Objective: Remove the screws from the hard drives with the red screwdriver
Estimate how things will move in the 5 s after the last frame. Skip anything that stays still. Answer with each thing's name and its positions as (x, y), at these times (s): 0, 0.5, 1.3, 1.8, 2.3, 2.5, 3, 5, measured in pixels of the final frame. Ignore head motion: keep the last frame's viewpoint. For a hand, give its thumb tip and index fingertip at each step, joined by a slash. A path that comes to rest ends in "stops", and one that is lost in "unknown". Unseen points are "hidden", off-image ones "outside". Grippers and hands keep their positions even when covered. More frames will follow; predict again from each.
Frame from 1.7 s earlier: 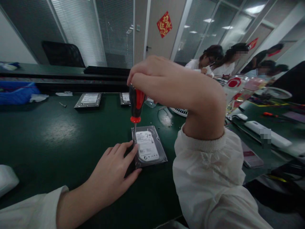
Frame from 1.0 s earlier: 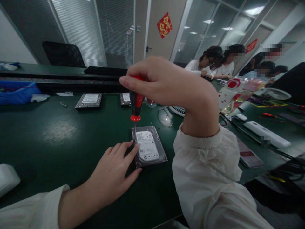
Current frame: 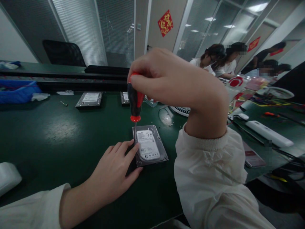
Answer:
red and black screwdriver: (136, 105) (137, 105) (136, 105) (136, 105) (137, 105) (137, 105) (140, 107) (142, 106)
right hand: (133, 77)/(140, 94) (132, 80)/(131, 92) (131, 83)/(127, 86) (134, 83)/(134, 93) (130, 84)/(131, 88) (131, 83)/(134, 90) (132, 91)/(142, 93) (133, 83)/(139, 89)

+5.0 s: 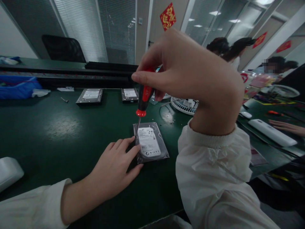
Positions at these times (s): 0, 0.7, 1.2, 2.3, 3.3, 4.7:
right hand: (134, 76)/(140, 84) (143, 81)/(139, 77) (123, 74)/(154, 90) (146, 95)/(135, 83) (142, 99)/(140, 89) (141, 100)/(135, 80)

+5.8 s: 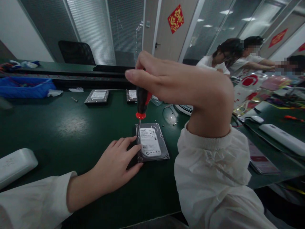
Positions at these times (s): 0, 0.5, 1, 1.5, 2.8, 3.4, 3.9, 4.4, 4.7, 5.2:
red and black screwdriver: (142, 104) (143, 104) (143, 105) (140, 104) (138, 110) (140, 109) (141, 110) (140, 109) (144, 106) (143, 107)
right hand: (135, 79)/(132, 87) (138, 85)/(135, 84) (124, 87)/(133, 88) (121, 72)/(127, 84) (136, 100)/(124, 84) (133, 99)/(124, 82) (137, 97)/(129, 86) (136, 97)/(127, 87) (129, 90)/(136, 87) (133, 94)/(136, 84)

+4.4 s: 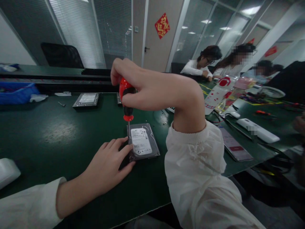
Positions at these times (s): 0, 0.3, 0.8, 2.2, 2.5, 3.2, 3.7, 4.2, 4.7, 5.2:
red and black screwdriver: (128, 108) (131, 106) (130, 106) (131, 106) (132, 106) (129, 105) (135, 109) (127, 105) (124, 106) (130, 106)
right hand: (123, 97)/(114, 88) (116, 91)/(123, 88) (119, 94)/(122, 86) (126, 95)/(125, 87) (126, 96)/(123, 84) (109, 84)/(123, 89) (128, 87)/(128, 89) (127, 96)/(116, 72) (126, 100)/(115, 72) (126, 98)/(123, 75)

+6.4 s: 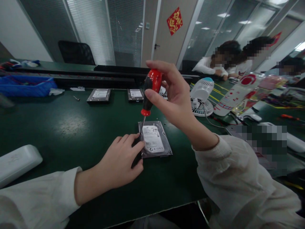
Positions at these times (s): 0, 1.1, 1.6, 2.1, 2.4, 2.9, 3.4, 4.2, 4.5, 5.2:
right hand: (149, 91)/(147, 63) (147, 97)/(146, 63) (147, 94)/(149, 62) (149, 94)/(149, 66) (150, 93)/(152, 67) (157, 90)/(148, 65) (154, 90)/(153, 66) (156, 90)/(148, 68) (152, 90)/(149, 64) (150, 92)/(148, 62)

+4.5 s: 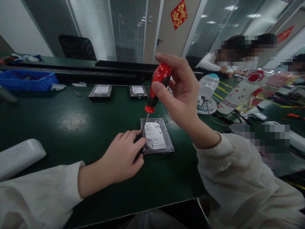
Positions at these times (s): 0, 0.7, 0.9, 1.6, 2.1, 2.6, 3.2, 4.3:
red and black screwdriver: (154, 97) (155, 97) (154, 96) (154, 95) (151, 96) (155, 96) (190, 73) (191, 154)
right hand: (157, 85)/(155, 55) (155, 86)/(154, 55) (163, 81)/(150, 53) (156, 87)/(156, 61) (161, 84)/(153, 55) (161, 83)/(156, 54) (196, 73)/(222, 16) (192, 168)/(183, 158)

